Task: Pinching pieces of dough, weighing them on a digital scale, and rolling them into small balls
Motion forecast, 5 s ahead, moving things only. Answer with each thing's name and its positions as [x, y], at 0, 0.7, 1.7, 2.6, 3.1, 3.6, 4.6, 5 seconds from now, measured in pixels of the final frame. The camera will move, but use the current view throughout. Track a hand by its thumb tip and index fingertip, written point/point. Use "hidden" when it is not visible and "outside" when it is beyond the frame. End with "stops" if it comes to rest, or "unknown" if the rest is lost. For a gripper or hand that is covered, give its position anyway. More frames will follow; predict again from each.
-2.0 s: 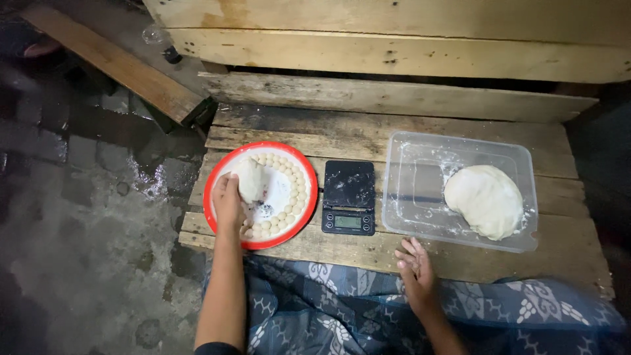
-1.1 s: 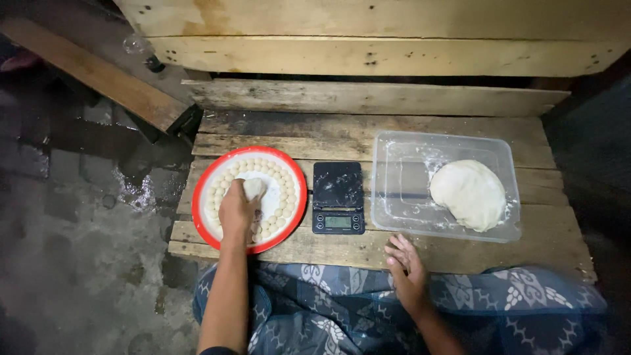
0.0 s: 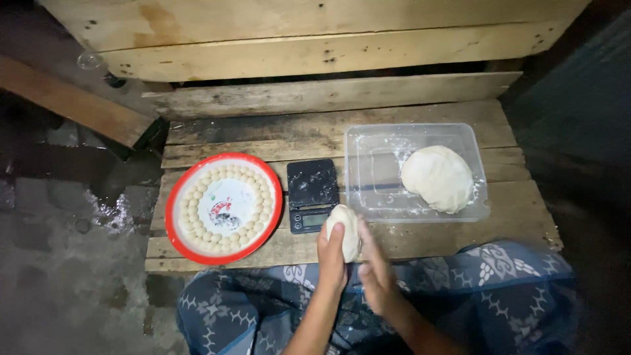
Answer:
small piece of white dough: [343, 233] [402, 237] [267, 246] [417, 295] [361, 290] [390, 273] [378, 273] [355, 273]
left hand: [346, 229]/[346, 218] [380, 236]/[394, 204] [238, 244]/[262, 221] [368, 287]/[378, 232] [377, 284]/[378, 252] [396, 305]/[384, 248] [367, 261]/[365, 261] [324, 251]/[346, 246]
right hand: [370, 260]/[370, 223] [428, 255]/[416, 210] [313, 223]/[315, 195] [459, 313]/[417, 246] outside/[410, 276] [398, 259]/[392, 240] [385, 257]/[379, 261] [379, 251]/[361, 249]

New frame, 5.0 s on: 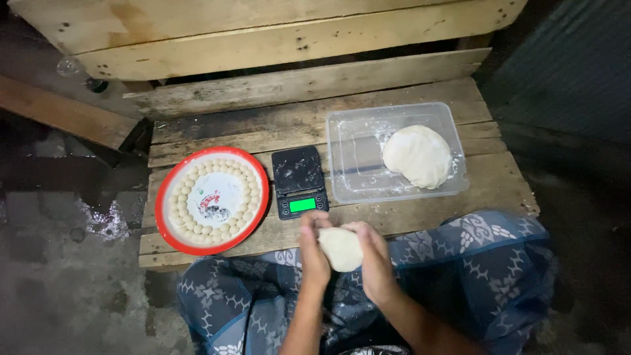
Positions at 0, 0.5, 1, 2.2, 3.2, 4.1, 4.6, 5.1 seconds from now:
small piece of white dough: [341, 248] [353, 270] [346, 260] [362, 248] [352, 240] [360, 235] [364, 249] [362, 208]
left hand: [309, 229]/[331, 224] [329, 235]/[339, 251] [325, 246]/[341, 240] [365, 259]/[354, 238] [356, 244]/[343, 226] [360, 237]/[351, 221] [372, 257]/[362, 238] [356, 209]/[347, 199]
right hand: [363, 227]/[347, 227] [363, 228]/[360, 247] [361, 244]/[359, 255] [390, 222]/[367, 221] [375, 217]/[359, 231] [385, 215]/[376, 231] [367, 217]/[375, 229] [399, 187]/[386, 187]

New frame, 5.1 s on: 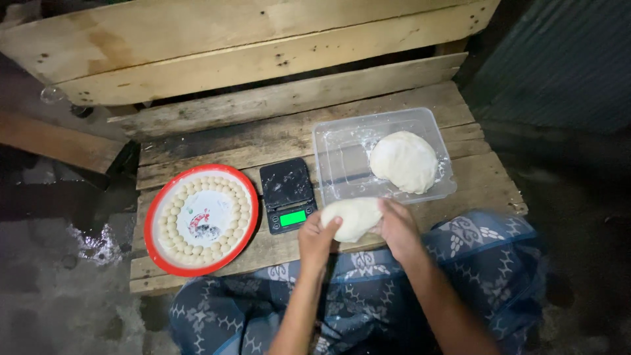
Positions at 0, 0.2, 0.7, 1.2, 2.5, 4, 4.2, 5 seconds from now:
small piece of white dough: [351, 217] [355, 196] [346, 176] [346, 174] [341, 168] [342, 173] [347, 168] [343, 176]
left hand: [344, 218]/[336, 209] [345, 189]/[338, 180] [347, 178]/[345, 171] [362, 227]/[357, 209] stops
right hand: [385, 194]/[373, 194] [374, 192]/[373, 189] [366, 194]/[371, 185] [323, 156]/[336, 136] [316, 142]/[327, 115] [315, 142]/[323, 124] [317, 147]/[324, 132] [327, 147]/[332, 129]

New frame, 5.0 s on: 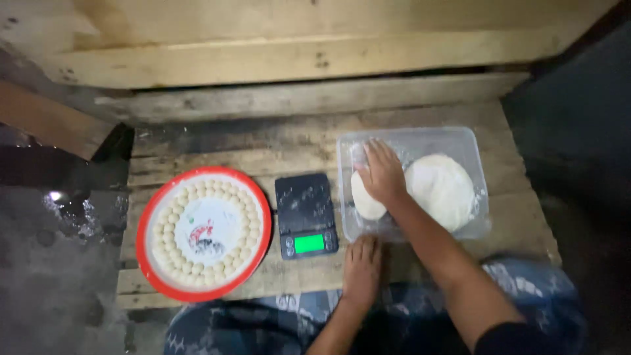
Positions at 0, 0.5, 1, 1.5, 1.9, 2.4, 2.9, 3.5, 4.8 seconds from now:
small piece of white dough: [370, 193] [372, 187] [371, 184] stops
right hand: [357, 158]/[365, 137] [344, 150]/[354, 128] [334, 145]/[355, 121] [337, 130]/[353, 115] [357, 146]/[370, 124] [357, 138]/[357, 138] [339, 171]/[351, 149] [342, 157]/[354, 137] [333, 144]/[350, 117]

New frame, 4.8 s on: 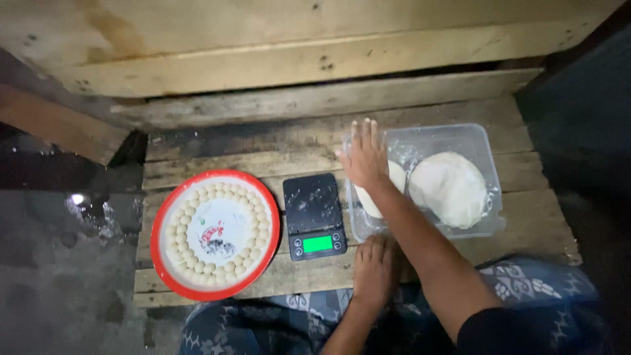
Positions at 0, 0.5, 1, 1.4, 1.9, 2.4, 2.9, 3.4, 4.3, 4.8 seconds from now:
right hand: [338, 154]/[354, 127] [336, 140]/[351, 120] [354, 155]/[369, 127] [354, 146]/[365, 122] [351, 164]/[361, 138] [347, 169]/[356, 143] [346, 180]/[351, 153] [358, 184]/[361, 158] [352, 192]/[360, 194] [358, 216]/[371, 223]

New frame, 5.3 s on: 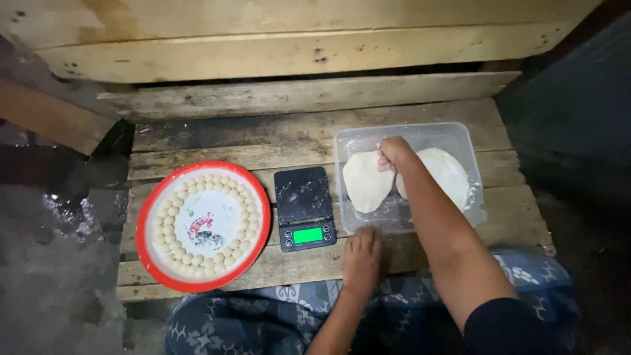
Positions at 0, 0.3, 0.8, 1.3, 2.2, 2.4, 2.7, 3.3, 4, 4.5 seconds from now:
left hand: [379, 252]/[378, 230] [384, 254]/[380, 231] [381, 253]/[379, 231] [384, 258]/[383, 242] [383, 260]/[383, 237] stops
right hand: [381, 146]/[378, 156] [370, 147]/[379, 150] [342, 160]/[348, 139] [357, 217]/[346, 207] [376, 191]/[372, 180] [370, 198]/[363, 180] [358, 188]/[353, 167] [344, 181]/[352, 159] [362, 150]/[378, 136] [348, 172]/[368, 149]

